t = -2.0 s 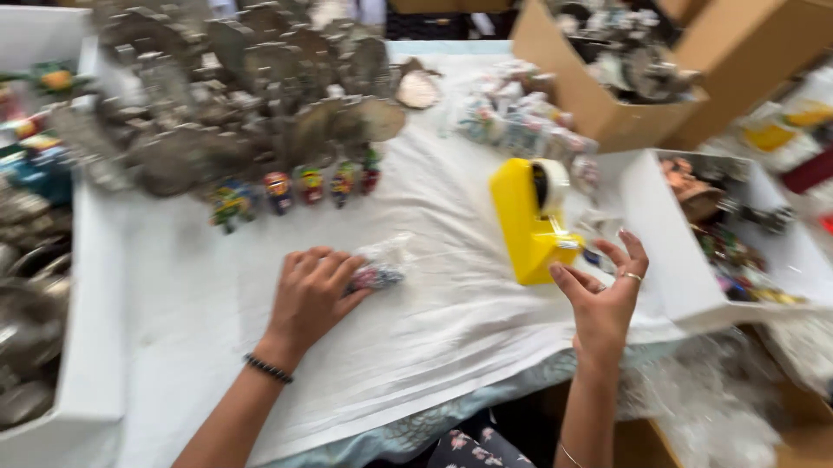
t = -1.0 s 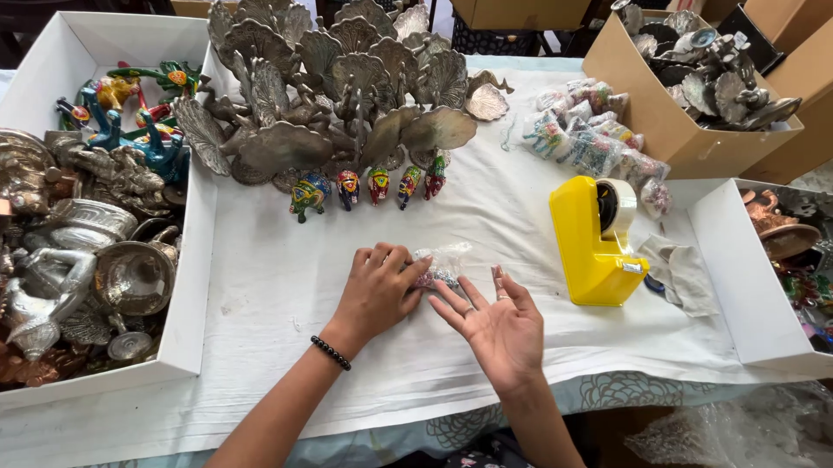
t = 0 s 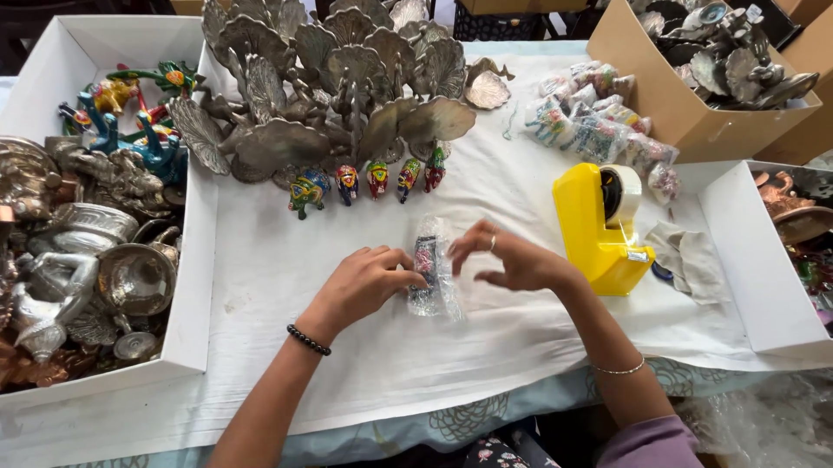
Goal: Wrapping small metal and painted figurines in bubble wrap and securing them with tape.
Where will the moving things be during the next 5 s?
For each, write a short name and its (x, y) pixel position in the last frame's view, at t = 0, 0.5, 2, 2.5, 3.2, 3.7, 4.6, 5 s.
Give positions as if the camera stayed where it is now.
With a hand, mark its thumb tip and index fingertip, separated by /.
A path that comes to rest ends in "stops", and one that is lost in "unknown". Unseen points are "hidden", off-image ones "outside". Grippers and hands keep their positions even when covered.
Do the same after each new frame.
painted figurine in bubble wrap: (432, 269) (429, 262) (425, 248) (425, 247) (423, 245) (426, 244) (416, 241) (417, 238)
left hand: (406, 289)/(420, 287) (410, 306)/(417, 307) (424, 296)/(425, 285) (429, 299)/(433, 289) (423, 293)/(421, 283) (424, 292)/(424, 281) (425, 292)/(424, 282) (422, 286)/(418, 280)
right hand: (475, 277)/(449, 248) (457, 305)/(437, 294) (444, 291)/(443, 279) (459, 291)/(452, 275) (446, 287)/(451, 279) (445, 280)/(450, 273) (448, 275)/(447, 272) (442, 275)/(443, 268)

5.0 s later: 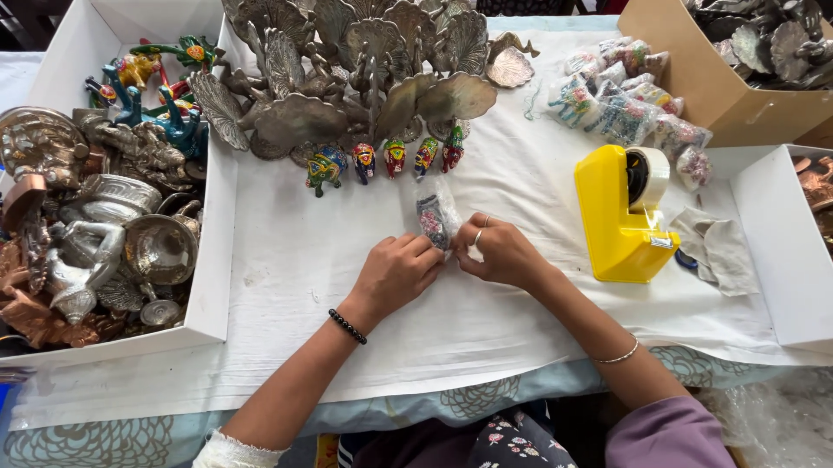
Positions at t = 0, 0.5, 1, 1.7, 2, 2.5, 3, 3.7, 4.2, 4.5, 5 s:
painted figurine in bubble wrap: (436, 218) (442, 219) (443, 219) (443, 220) (447, 224) (451, 239) stops
left hand: (440, 267)/(436, 261) (430, 261)/(433, 255) (433, 260)/(433, 253) (436, 257)/(434, 252) (435, 261)/(435, 248) (442, 261)/(444, 236) stops
right hand: (461, 256)/(462, 249) (452, 256)/(463, 245) (454, 263)/(459, 256) (453, 267)/(459, 248) (447, 263)/(461, 242) (518, 234)/(528, 217) (697, 223)/(709, 215) (681, 228)/(729, 214) (687, 248)/(711, 242) (688, 258)/(709, 255) (677, 258)/(699, 249)

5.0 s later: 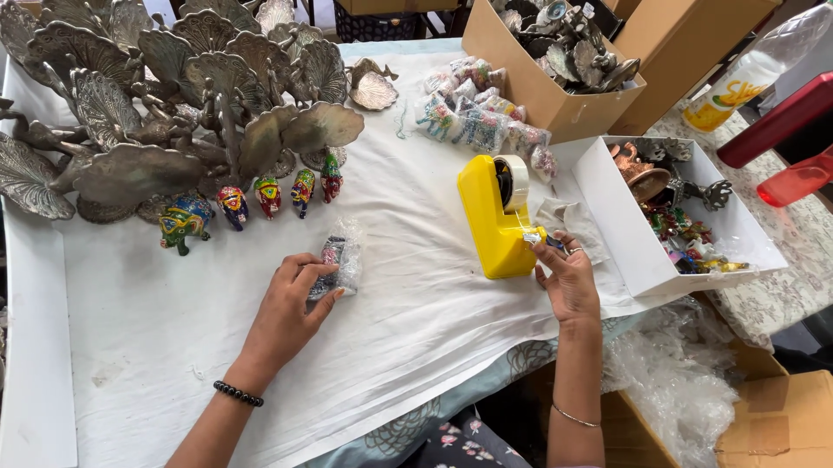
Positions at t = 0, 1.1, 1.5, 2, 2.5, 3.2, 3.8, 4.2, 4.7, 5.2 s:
left hand: (340, 294)/(333, 269) (330, 292)/(325, 271) (316, 283)/(324, 274) (320, 280)/(328, 271) (341, 286)/(319, 251) (333, 323)/(324, 294) (339, 311)/(338, 302) stops
right hand: (543, 245)/(558, 234) (344, 314)/(346, 257) (337, 289)/(335, 243) (336, 285)/(343, 222) (334, 262)/(340, 223) (426, 214)/(427, 194) (533, 221)/(550, 196) (525, 224)/(552, 189) (523, 223)/(541, 187) (528, 225)/(570, 199)

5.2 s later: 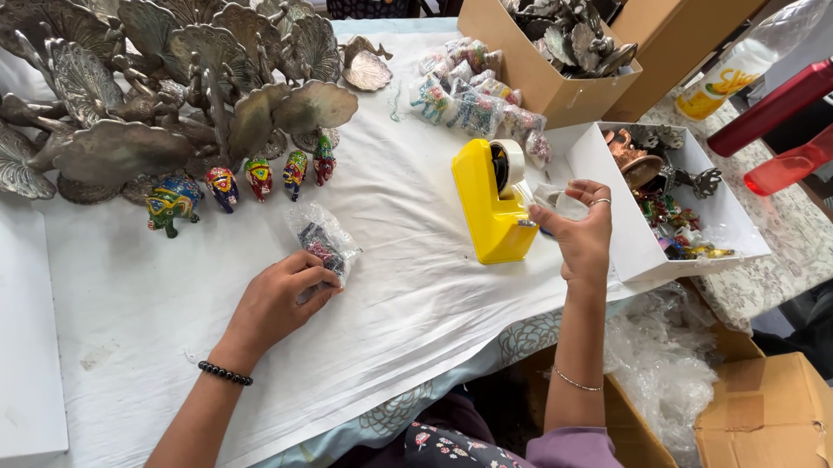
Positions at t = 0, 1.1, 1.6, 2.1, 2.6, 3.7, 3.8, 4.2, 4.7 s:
painted figurine in bubble wrap: (323, 246) (323, 244) (318, 248) (315, 252) (318, 250) (323, 245) (322, 242) (306, 238) (303, 237)
left hand: (335, 294)/(334, 284) (334, 292)/(333, 283) (330, 291)/(325, 263) (323, 293)/(315, 272) (334, 298)/(307, 240) (317, 283)/(304, 228) (308, 274)/(297, 236) (305, 252)/(286, 226) (307, 258)/(303, 236)
right hand: (529, 211)/(571, 185) (523, 230)/(557, 211) (382, 286)/(376, 258) (335, 282)/(305, 256) (336, 278)/(286, 194) (343, 267)/(315, 199) (337, 245)/(330, 187) (328, 253)/(317, 169) (324, 248)/(311, 193)

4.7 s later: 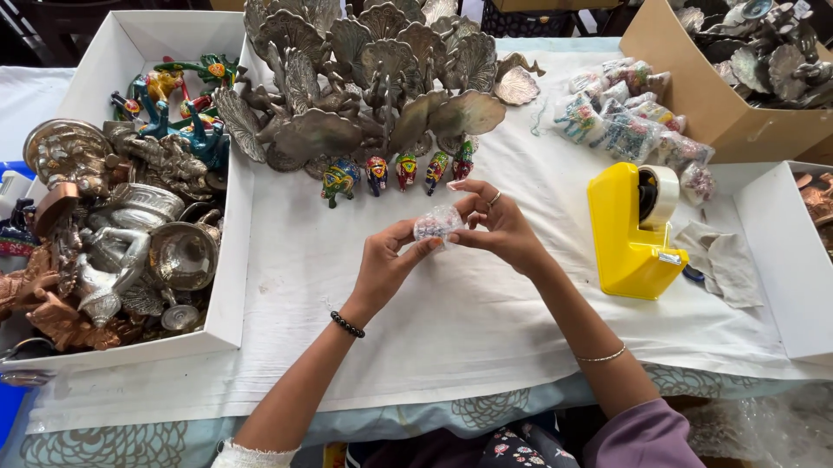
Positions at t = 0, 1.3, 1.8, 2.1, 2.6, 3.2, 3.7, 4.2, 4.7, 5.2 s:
painted figurine in bubble wrap: (437, 226) (428, 241) (433, 243) (424, 257) (421, 243) (412, 243) (415, 247) (419, 246) (423, 242) (417, 246)
left hand: (437, 244)/(436, 225) (427, 238)/(432, 223) (430, 245)/(436, 227) (424, 238)/(429, 223) (440, 257)/(432, 213) (422, 245)/(428, 240) (423, 249)/(432, 239) (414, 243)/(432, 231) (421, 241)/(411, 229) (420, 239)/(410, 231)
right hand: (452, 239)/(451, 189) (447, 241)/(438, 217) (452, 239)/(441, 206) (452, 250)/(460, 187) (438, 248)/(443, 198) (448, 248)/(444, 201) (446, 250)/(441, 211) (437, 243)/(440, 204) (438, 241)/(441, 205) (431, 245)/(438, 210)

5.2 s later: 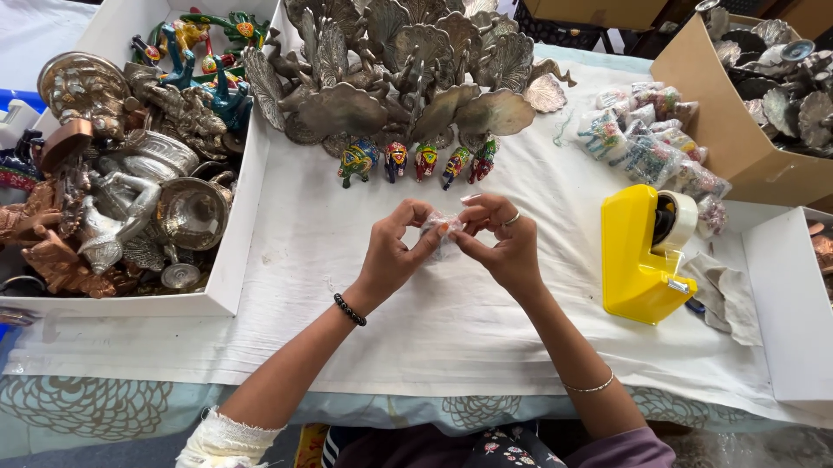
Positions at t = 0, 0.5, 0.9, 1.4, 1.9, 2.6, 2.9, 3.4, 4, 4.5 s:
left hand: (445, 229)/(434, 219) (419, 213)/(433, 225) (445, 232)/(443, 212) (442, 234)/(446, 226) (448, 243)/(448, 236) (445, 234)/(452, 223) (447, 237)/(454, 224) (456, 245)/(459, 230) stops
right hand: (454, 235)/(466, 201) (458, 231)/(470, 199) (460, 231)/(471, 200) (459, 237)/(458, 226) (461, 231)/(468, 196) (463, 243)/(448, 222) (552, 243)/(560, 214) (701, 255)/(766, 232) (686, 260)/(724, 237) (704, 283)/(727, 260)

